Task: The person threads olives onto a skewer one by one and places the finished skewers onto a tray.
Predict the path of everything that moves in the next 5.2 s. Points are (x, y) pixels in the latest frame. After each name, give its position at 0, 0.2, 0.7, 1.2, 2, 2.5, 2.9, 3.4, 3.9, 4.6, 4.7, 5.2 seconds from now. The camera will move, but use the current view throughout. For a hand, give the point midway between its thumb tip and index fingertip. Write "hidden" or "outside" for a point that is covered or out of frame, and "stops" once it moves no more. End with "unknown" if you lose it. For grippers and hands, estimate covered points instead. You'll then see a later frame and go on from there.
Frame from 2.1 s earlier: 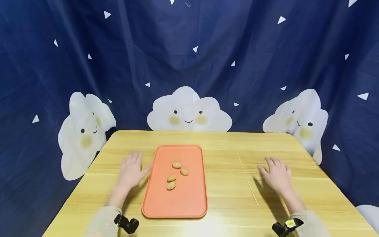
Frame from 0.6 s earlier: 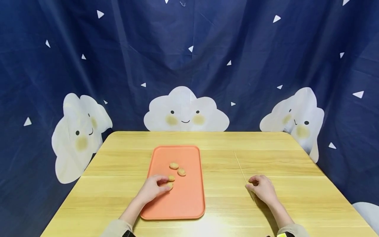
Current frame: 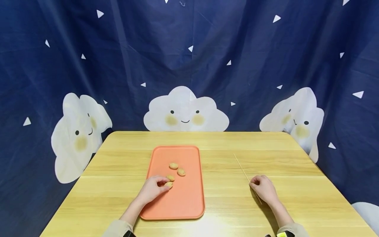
thin wooden skewer: (247, 178) (248, 178) (249, 177) (249, 173) (240, 172) (237, 171) (226, 176) (217, 181) (217, 182) (212, 181) (210, 181) (208, 181)
yellow-green olive: (169, 185) (169, 185) (169, 184) (168, 182) (167, 177) (169, 174) (173, 173) (179, 173) stops
left hand: (169, 186) (169, 186) (169, 186) (168, 184) (166, 176) (168, 172) (172, 174) (178, 174) stops
right hand: (251, 185) (253, 186) (257, 186) (258, 183) (253, 181) (251, 182) (244, 186) (238, 188) (237, 189) (232, 189) stops

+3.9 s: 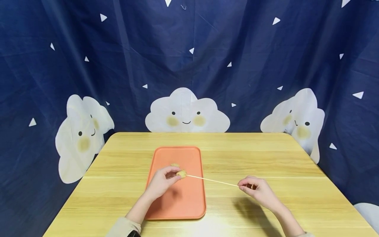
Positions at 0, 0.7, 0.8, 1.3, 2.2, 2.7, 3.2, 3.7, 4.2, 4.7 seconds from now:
thin wooden skewer: (218, 182) (213, 181) (211, 181) (209, 181) (204, 180) (201, 181) (196, 181) (192, 180) (190, 180) (189, 179)
yellow-green olive: (181, 174) (182, 174) (182, 174) (182, 175) (189, 176) (193, 178) (198, 180) (200, 182) (204, 183) (203, 184)
left hand: (181, 175) (181, 175) (181, 176) (182, 176) (187, 178) (192, 180) (195, 182) (199, 183) stops
right hand: (238, 189) (233, 189) (232, 189) (231, 189) (228, 188) (225, 188) (220, 188) (215, 188) (214, 188) (211, 189)

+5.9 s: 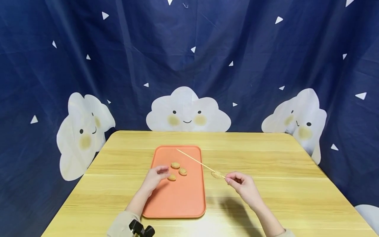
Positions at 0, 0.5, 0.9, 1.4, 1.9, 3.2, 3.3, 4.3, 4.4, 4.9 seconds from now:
thin wooden skewer: (205, 166) (206, 166) (208, 168) (214, 176) (221, 183) (218, 184) (217, 184) (213, 183) (212, 184) (209, 184)
yellow-green olive: (216, 174) (217, 175) (219, 176) (227, 183) (233, 188) (231, 191) (231, 190) (228, 190) (227, 190) (224, 191)
yellow-green olive: (172, 177) (172, 177) (172, 173) (177, 170) (181, 170) (183, 172) (184, 173) (186, 176) stops
left hand: (169, 172) (173, 177) (172, 174) (178, 171) (181, 169) (184, 174) (185, 174) (185, 177) stops
right hand: (224, 181) (225, 181) (228, 183) (236, 187) (243, 192) (240, 194) (240, 194) (237, 194) (236, 194) (233, 195)

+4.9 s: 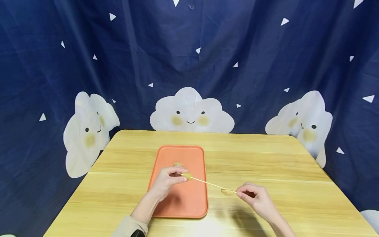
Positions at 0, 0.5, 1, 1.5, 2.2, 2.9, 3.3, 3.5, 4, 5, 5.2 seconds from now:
thin wooden skewer: (212, 184) (211, 185) (210, 184) (210, 180) (210, 179) (207, 179) (205, 179) (204, 179) stops
yellow-green olive: (227, 192) (225, 192) (224, 190) (224, 187) (225, 186) (223, 185) (221, 186) (221, 186) (219, 186) stops
yellow-green olive: (187, 176) (187, 176) (189, 177) (191, 174) (193, 175) (196, 176) (198, 177) (198, 177) (200, 178) (204, 180) (204, 180)
left hand: (187, 177) (187, 178) (189, 179) (190, 175) (192, 176) (196, 177) (197, 178) (198, 178) (199, 179) (204, 180) (203, 180)
right hand: (236, 196) (235, 196) (234, 194) (235, 191) (236, 189) (234, 189) (232, 189) (231, 189) (230, 189) stops

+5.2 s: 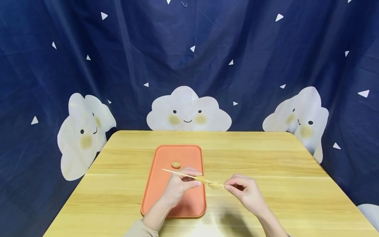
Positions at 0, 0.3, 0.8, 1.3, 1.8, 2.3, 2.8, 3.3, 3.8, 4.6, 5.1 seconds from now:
thin wooden skewer: (198, 179) (199, 178) (204, 174) (211, 172) (215, 173) stops
yellow-green olive: (214, 185) (214, 184) (218, 182) (224, 181) (227, 181) stops
yellow-green olive: (200, 179) (200, 178) (205, 176) (212, 174) (215, 175) stops
left hand: (200, 180) (200, 178) (190, 173) (177, 163) (181, 168) (183, 172) (184, 173) (184, 170) (185, 167) (187, 169) (186, 174)
right hand: (224, 188) (224, 189) (227, 187) (234, 186) (236, 186) stops

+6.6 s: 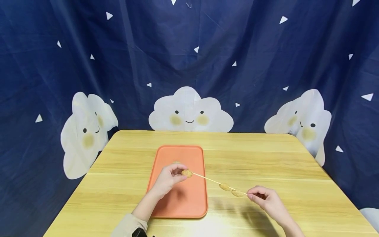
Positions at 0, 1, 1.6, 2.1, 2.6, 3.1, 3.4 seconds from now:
thin wooden skewer: (224, 185) (224, 188) (223, 186) (220, 185) (217, 183) (214, 181) (213, 181)
yellow-green olive: (237, 193) (236, 195) (235, 193) (233, 193) (230, 191) (228, 189) (227, 189)
yellow-green olive: (225, 187) (224, 189) (223, 188) (221, 187) (218, 185) (216, 184) (215, 183)
right hand: (247, 197) (246, 198) (245, 197) (243, 197) (239, 194) (237, 192) (237, 192)

